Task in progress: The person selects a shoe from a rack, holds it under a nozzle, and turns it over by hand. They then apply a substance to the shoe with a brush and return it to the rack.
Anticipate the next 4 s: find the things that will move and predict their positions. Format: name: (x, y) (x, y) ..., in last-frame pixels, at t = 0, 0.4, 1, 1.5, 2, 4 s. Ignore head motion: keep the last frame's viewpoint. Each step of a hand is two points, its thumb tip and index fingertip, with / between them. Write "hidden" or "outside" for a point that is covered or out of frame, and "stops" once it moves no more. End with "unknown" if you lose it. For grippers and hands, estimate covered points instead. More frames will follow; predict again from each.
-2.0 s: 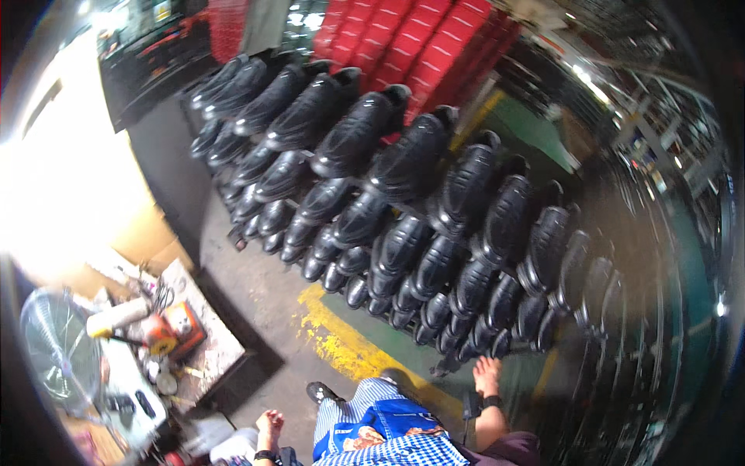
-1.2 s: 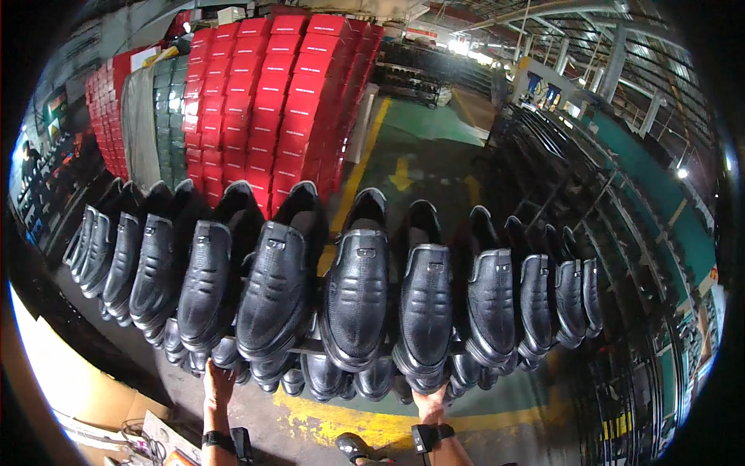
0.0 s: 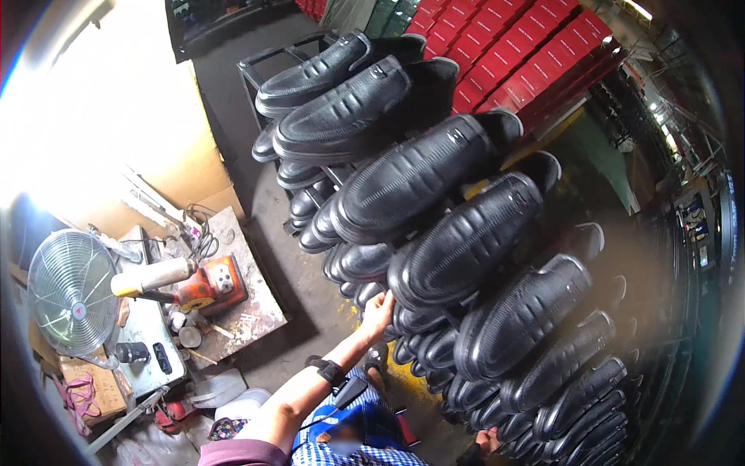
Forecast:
wheeled metal shoe rack: (431, 280) (426, 287) (421, 273) (390, 285) stops
black leather slip-on shoe: (268, 142) (268, 142) (268, 142) (268, 142) (268, 142) (294, 337)
left hand: (392, 286)/(399, 296) (389, 313)/(386, 331) (378, 325)/(387, 328) (287, 389)/(292, 388) (240, 278)/(243, 270) (280, 351)/(280, 351)
right hand: (507, 429)/(505, 421) (468, 431)/(470, 417) (431, 394)/(418, 397) (386, 376)/(383, 381) (362, 390)/(359, 394) (404, 420)/(406, 413)

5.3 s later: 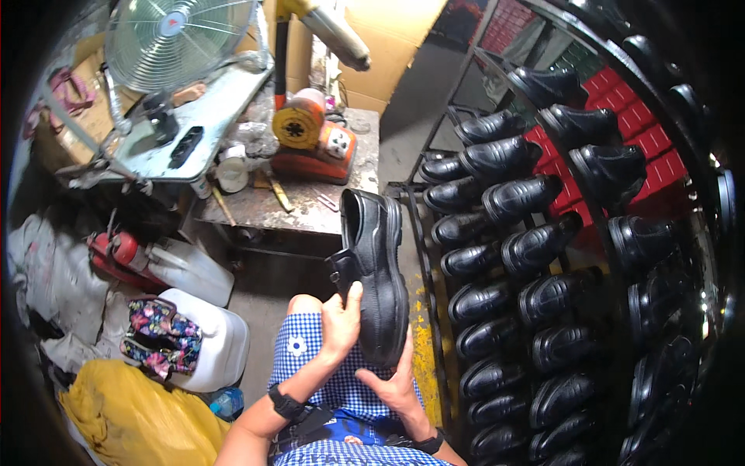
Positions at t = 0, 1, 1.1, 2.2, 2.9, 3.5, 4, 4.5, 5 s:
black leather slip-on shoe: (372, 277) (411, 172) (410, 167) (387, 91) (392, 152) (350, 261) (329, 294) (322, 299) (326, 302)
left hand: (358, 286)/(360, 298) (339, 302)/(340, 298) (340, 302)/(341, 298) (344, 296)/(347, 290) (337, 300)/(341, 298) (272, 239)/(295, 239) (247, 259)/(275, 251) (249, 273)/(273, 264) (249, 279)/(272, 269)
right hand: (364, 366)/(409, 325) (434, 210)/(421, 203) (434, 205)/(420, 199) (395, 103)/(385, 102) (396, 184)/(410, 179) (397, 318)/(417, 274) (396, 322)/(403, 285) (410, 286)/(396, 279) (391, 311)/(396, 291)

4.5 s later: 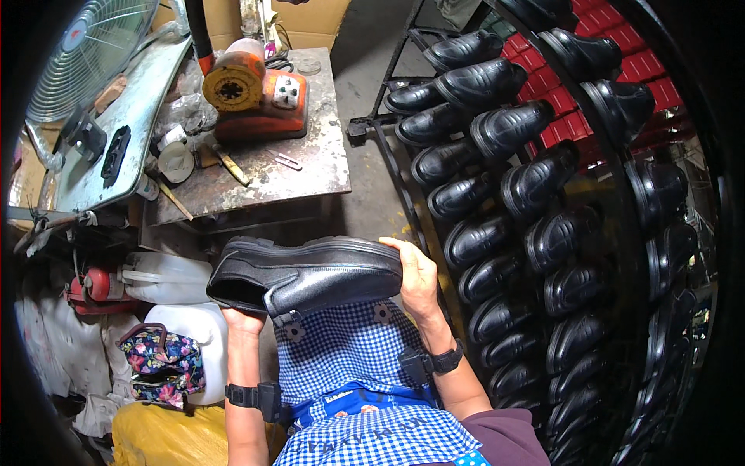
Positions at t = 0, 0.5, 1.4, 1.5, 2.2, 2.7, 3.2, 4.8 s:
black leather slip-on shoe: (306, 276) (312, 277) (316, 277) (316, 276) (319, 281) (321, 283) (385, 194) outside
left hand: (220, 271)/(243, 252) (222, 278)/(243, 258) (221, 282)/(243, 268) (222, 283)/(243, 268) (223, 281)/(245, 260) (236, 270)/(261, 250) (276, 244)/(293, 221) (352, 263)/(355, 263)
right hand: (403, 248)/(385, 241) (388, 281)/(389, 257) (419, 258)/(417, 247) (402, 269)/(407, 251) (437, 251)/(427, 247) (421, 287)/(418, 252) (463, 281)/(436, 245) outside

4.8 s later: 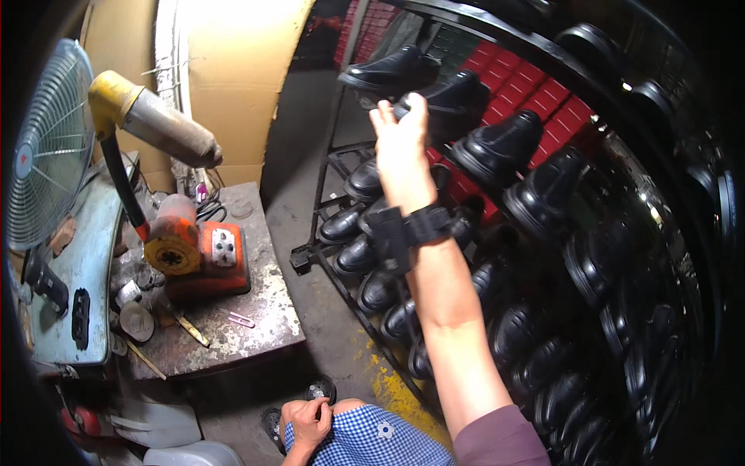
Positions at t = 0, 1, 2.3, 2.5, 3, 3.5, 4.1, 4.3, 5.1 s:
black leather slip-on shoe: (448, 107) (332, 310) (356, 267) (406, 150) (420, 91) stops
black leather slip-on shoe: (498, 149) (498, 149) (498, 149) (498, 149) (498, 149) (500, 144) (329, 306) (312, 338) (305, 413)
left hand: (324, 404)/(326, 403) (305, 406)/(307, 401) (267, 391)/(283, 393) (318, 411)/(320, 414) (316, 409)/(318, 410) (317, 408)/(320, 409) (313, 404)/(318, 405) (273, 397)/(286, 395) (210, 391)/(242, 381)
right hand: (417, 98)/(404, 104) (402, 381)/(357, 374) (416, 382)/(394, 333) (425, 236)/(455, 198) (424, 111)/(417, 107) (480, 154)/(456, 152) (413, 371)/(380, 363) (409, 382)/(377, 383) (396, 428)/(378, 385)

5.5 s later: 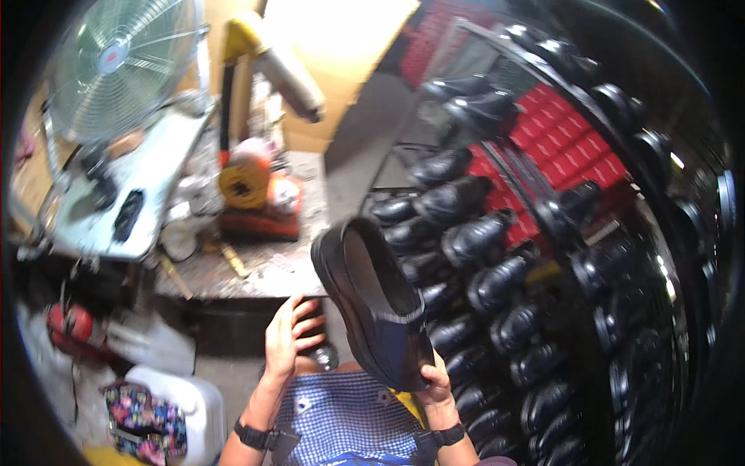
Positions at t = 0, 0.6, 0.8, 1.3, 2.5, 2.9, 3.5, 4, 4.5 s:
black leather slip-on shoe: (372, 305) (530, 147) (518, 146) stops
black leather slip-on shoe: (568, 211) (568, 211) (568, 211) (572, 207) (284, 395) (295, 383) (331, 339) (361, 345) (394, 341)
left hand: (286, 307)/(299, 296) (324, 351)/(329, 349) (313, 348)/(319, 347) (315, 349)/(320, 347) (221, 358)/(237, 341) (264, 348)/(277, 336) (306, 336)/(316, 335) (307, 308)/(329, 312) (353, 355)/(353, 340)
right hand: (426, 368)/(412, 341) (530, 157)/(534, 172) (515, 182)/(525, 185) (567, 205)/(566, 244) (343, 446)/(342, 393) (345, 434)/(349, 388) (377, 399)/(392, 357) (406, 396)/(388, 374) (422, 398)/(401, 392)

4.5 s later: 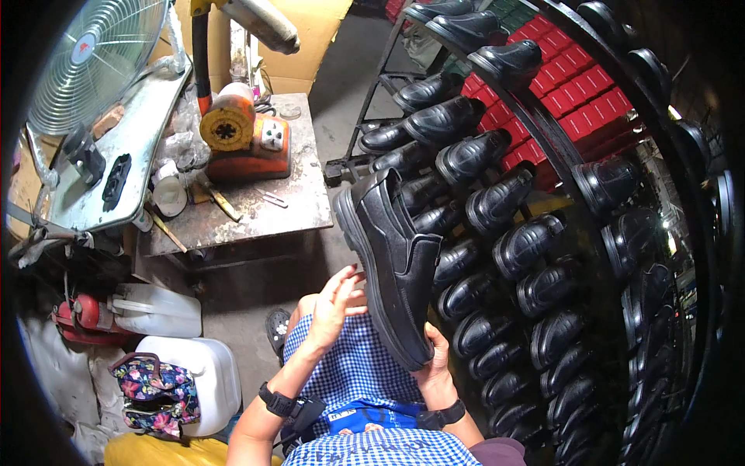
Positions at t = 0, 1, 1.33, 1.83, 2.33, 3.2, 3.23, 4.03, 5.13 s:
black leather slip-on shoe: (392, 266) (394, 265) (394, 260) (395, 251) (538, 175) (549, 104) stops
black leather slip-on shoe: (607, 185) (607, 185) (607, 185) (607, 185) (607, 185) (607, 185) (607, 185) (563, 210) (338, 276)
left hand: (349, 281)/(350, 268) (386, 315)/(367, 267) (376, 309)/(349, 266) (365, 306)/(365, 300) (340, 300)/(340, 313) (341, 315)/(336, 322) (341, 315)/(337, 322) (346, 316)/(342, 320) (326, 306)/(321, 289)
right hand: (427, 328)/(405, 322) (427, 330)/(406, 323) (424, 325)/(407, 309) (418, 327)/(425, 286) (525, 264)/(543, 235) (598, 195)/(610, 213) (600, 192)/(609, 213) (531, 319)/(531, 275) (384, 343)/(402, 296)

